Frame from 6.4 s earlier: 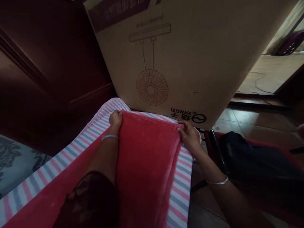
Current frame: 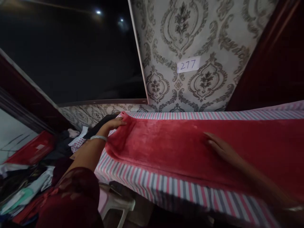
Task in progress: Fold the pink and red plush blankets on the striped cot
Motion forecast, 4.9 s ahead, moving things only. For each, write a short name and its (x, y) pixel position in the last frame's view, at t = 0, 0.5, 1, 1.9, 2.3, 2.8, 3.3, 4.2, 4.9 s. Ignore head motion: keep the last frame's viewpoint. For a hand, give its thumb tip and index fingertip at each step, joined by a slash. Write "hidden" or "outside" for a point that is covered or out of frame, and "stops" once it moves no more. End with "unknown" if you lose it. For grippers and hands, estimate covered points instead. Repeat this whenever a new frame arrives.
red plush blanket: (219, 152) (250, 155) (248, 154) (242, 151) (239, 151) (234, 150) (234, 153) (242, 152) (250, 154)
right hand: (207, 141)/(202, 134) (186, 132)/(180, 132) (184, 137)/(182, 123) (188, 127)/(193, 120) (181, 122)/(185, 114) (169, 122)/(173, 115) (171, 124)/(176, 119) (175, 143)/(178, 134) (174, 164)/(177, 149)

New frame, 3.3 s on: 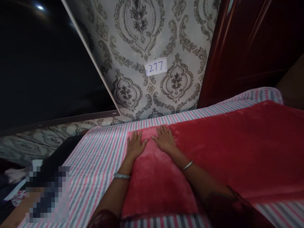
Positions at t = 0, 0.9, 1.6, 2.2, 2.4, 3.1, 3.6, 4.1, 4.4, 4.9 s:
red plush blanket: (219, 155) (226, 155) (235, 158) (227, 153) (222, 148) (220, 155) (221, 157) (222, 154) (230, 156) (232, 155)
left hand: (146, 140)/(141, 132) (154, 162)/(149, 149) (159, 189)/(154, 168) (141, 134)/(141, 128) (144, 131)/(142, 127) (147, 131)/(143, 127) (133, 130)/(128, 127) (139, 141)/(135, 135) (148, 151)/(145, 140) (129, 170)/(126, 159)
right hand: (152, 136)/(157, 128) (161, 161)/(162, 147) (164, 193)/(165, 168) (165, 126)/(166, 120) (164, 122)/(165, 118) (155, 134)/(157, 126) (156, 134)/(159, 127) (157, 134)/(159, 127) (158, 139)/(159, 129) (162, 151)/(162, 140)

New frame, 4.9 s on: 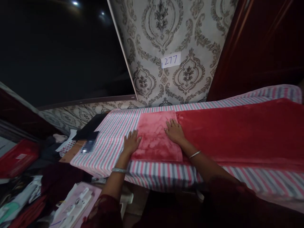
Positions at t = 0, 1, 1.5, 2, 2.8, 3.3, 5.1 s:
red plush blanket: (221, 135) (220, 137) (215, 140) (183, 141) (185, 137) (175, 133) (171, 131)
left hand: (140, 137)/(138, 131) (138, 146)/(136, 140) (136, 147)/(131, 140) (136, 150)/(131, 145) (141, 149)/(139, 147) (117, 145)/(116, 142) unknown
right hand: (165, 128)/(167, 122) (176, 149)/(173, 140) (178, 151)/(174, 142) unknown

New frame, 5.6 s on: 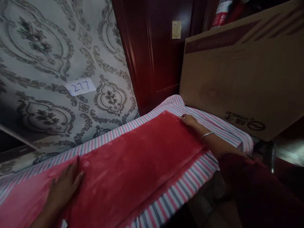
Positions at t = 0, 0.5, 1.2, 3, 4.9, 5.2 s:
red plush blanket: (119, 171) (127, 168) (126, 163) (116, 175) (118, 177) (117, 174)
left hand: (81, 170)/(81, 160) (96, 162)/(95, 153) (98, 158)/(99, 150) (144, 194)/(146, 194) (101, 218)/(98, 200) (101, 219)/(98, 201)
right hand: (179, 118)/(182, 118) (170, 115)/(173, 116) (182, 121)/(185, 122) (208, 136)/(210, 134) (214, 130)/(214, 130) (207, 130)/(210, 135)

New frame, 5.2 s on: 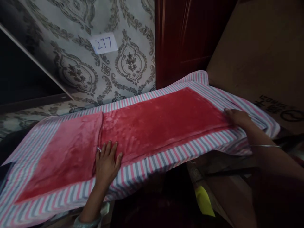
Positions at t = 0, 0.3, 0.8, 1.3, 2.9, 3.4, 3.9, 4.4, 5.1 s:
red plush blanket: (131, 130) (129, 130) (132, 130) (112, 136) (99, 142) (104, 141) (104, 143) (108, 131) (113, 130)
left hand: (119, 152)/(117, 143) (120, 155)/(122, 146) (123, 126)/(129, 123) (137, 109)/(138, 108) unknown

